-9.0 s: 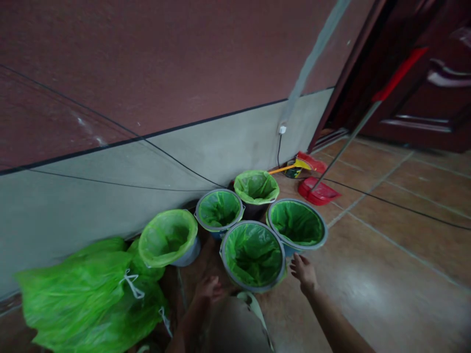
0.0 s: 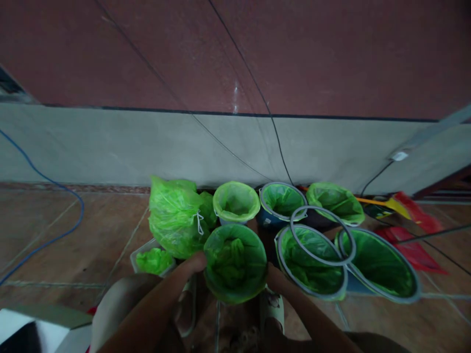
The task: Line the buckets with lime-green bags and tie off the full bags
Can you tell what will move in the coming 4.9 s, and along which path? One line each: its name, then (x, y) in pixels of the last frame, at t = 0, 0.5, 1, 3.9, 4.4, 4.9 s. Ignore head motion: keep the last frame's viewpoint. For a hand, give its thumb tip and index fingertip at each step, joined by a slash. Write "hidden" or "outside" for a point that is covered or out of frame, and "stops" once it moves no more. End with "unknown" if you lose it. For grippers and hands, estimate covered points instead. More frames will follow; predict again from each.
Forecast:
lime-green drawstring bag: hidden (235, 263) (234, 256) (230, 248) stops

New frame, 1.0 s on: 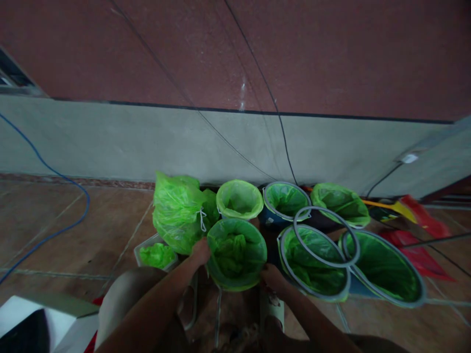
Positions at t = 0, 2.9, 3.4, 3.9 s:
lime-green drawstring bag: (236, 254) (233, 245) stops
left hand: (210, 249)/(210, 248) (207, 241)/(204, 238) (208, 224)/(204, 230) (210, 224)/(214, 221)
right hand: (258, 275)/(256, 274) (262, 254)/(258, 250) unknown

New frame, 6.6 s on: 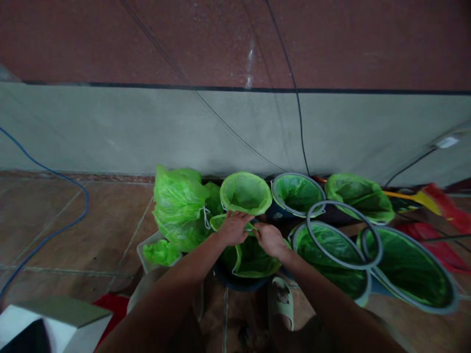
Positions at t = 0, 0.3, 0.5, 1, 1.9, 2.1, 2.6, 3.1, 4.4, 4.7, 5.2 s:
left hand: (247, 232)/(254, 219) (250, 231)/(248, 229) (248, 228)/(246, 228) (247, 225)/(245, 225) (239, 231)/(232, 209) (229, 232)/(219, 219) (224, 280)/(235, 281) unknown
right hand: (255, 231)/(253, 233) (255, 232)/(250, 231) (254, 230)/(251, 230) (251, 219)/(254, 234) (261, 219)/(259, 224) (264, 219)/(262, 222) (266, 219)/(263, 223) (266, 217)/(264, 220) (265, 216)/(263, 205) (274, 210)/(271, 197) (274, 211)/(270, 205)

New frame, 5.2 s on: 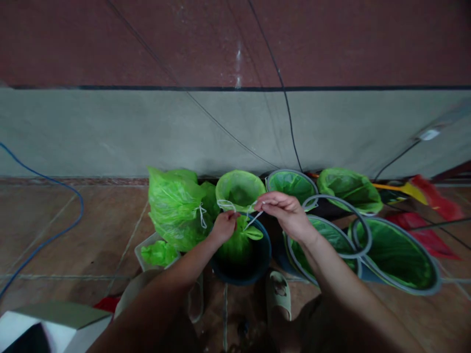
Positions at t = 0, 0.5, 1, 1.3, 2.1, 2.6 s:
lime-green drawstring bag: (238, 239) (237, 244) (235, 245) stops
left hand: (239, 215)/(242, 221) (253, 233)/(252, 242) (243, 224)/(242, 235) (242, 228)/(244, 231) (237, 221)/(244, 219) (241, 213)/(246, 213)
right hand: (263, 205)/(260, 200) (258, 201)/(259, 190) (252, 231)/(248, 232) (249, 236)/(252, 243) (238, 230)/(241, 227) (241, 221)/(241, 221)

